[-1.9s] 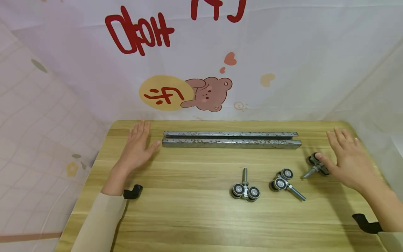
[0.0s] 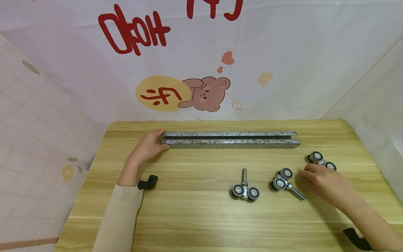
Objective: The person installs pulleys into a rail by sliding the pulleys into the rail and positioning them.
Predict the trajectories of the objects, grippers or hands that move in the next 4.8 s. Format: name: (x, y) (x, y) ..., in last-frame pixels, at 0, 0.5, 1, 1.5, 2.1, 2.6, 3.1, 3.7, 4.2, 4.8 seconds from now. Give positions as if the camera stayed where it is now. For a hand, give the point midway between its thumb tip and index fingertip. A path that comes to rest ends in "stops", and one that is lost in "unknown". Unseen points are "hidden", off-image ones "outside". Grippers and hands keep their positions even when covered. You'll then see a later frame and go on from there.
metal four-wheel pulley with bolt: (321, 162) (322, 161) (320, 158) (325, 158) (328, 158) (327, 157) (322, 151) (316, 145) (311, 142) (309, 141)
right hand: (305, 176) (313, 175) (324, 168) (335, 158) (344, 151) (343, 149) (337, 144) (328, 136) (322, 132) (318, 131)

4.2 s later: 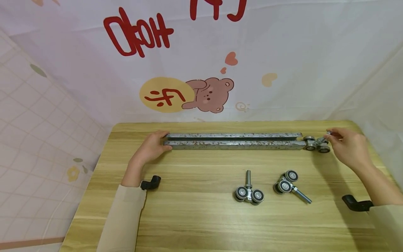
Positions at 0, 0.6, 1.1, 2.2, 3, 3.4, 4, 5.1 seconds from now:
metal four-wheel pulley with bolt: (317, 143) (315, 142) (313, 142) (306, 142) (300, 139) (296, 138) (289, 138) (278, 138)
right hand: (329, 134) (324, 133) (322, 133) (314, 133) (306, 132) (303, 132) (296, 132) (283, 131)

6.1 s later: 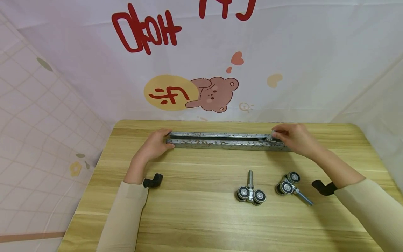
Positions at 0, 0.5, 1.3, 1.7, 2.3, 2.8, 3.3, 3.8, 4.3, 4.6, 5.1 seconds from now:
metal four-wheel pulley with bolt: (269, 139) (264, 138) (255, 138) (252, 138) (250, 137) (247, 138) (243, 138) (238, 138) (231, 138) (227, 137) (222, 137)
right hand: (274, 134) (269, 134) (259, 133) (256, 133) (253, 133) (250, 133) (246, 134) (240, 133) (233, 133) (229, 133) (223, 133)

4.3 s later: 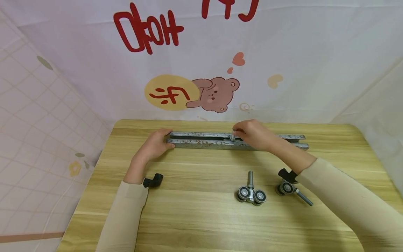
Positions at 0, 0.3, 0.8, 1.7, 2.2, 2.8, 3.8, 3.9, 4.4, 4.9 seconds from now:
metal four-wheel pulley with bolt: (232, 138) (228, 138) (223, 137) (214, 137) (208, 137) (200, 137) (194, 136) stops
right hand: (234, 133) (230, 133) (223, 133) (213, 133) (207, 133) (199, 133) (193, 133) (194, 131) (217, 126) (248, 126)

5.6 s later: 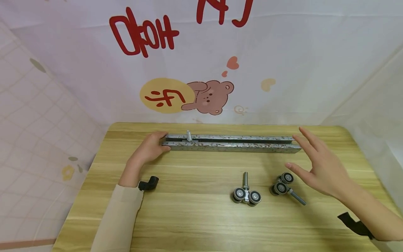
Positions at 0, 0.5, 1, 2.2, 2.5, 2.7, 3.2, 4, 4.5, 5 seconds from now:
metal four-wheel pulley with bolt: (286, 186) (286, 186) (286, 186) (289, 186) (285, 188) (283, 187) (283, 186) (276, 185) (272, 183) (274, 181)
right hand: (289, 151) (301, 179) (297, 201) (303, 199) (302, 196) (301, 193) (295, 186) (285, 177) (279, 173) (282, 173)

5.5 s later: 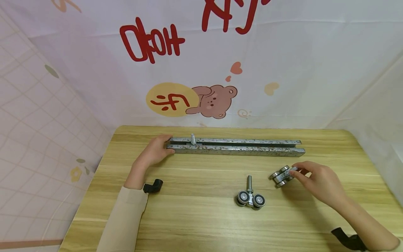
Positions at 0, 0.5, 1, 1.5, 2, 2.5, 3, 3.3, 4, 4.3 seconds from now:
metal four-wheel pulley with bolt: (283, 176) (288, 172) (295, 169) (300, 166) (304, 164) (310, 161) (315, 158) (317, 157) (317, 153) (316, 151)
right hand: (294, 172) (299, 168) (306, 164) (311, 161) (316, 158) (321, 155) (327, 151) (329, 150) (330, 146) (328, 144)

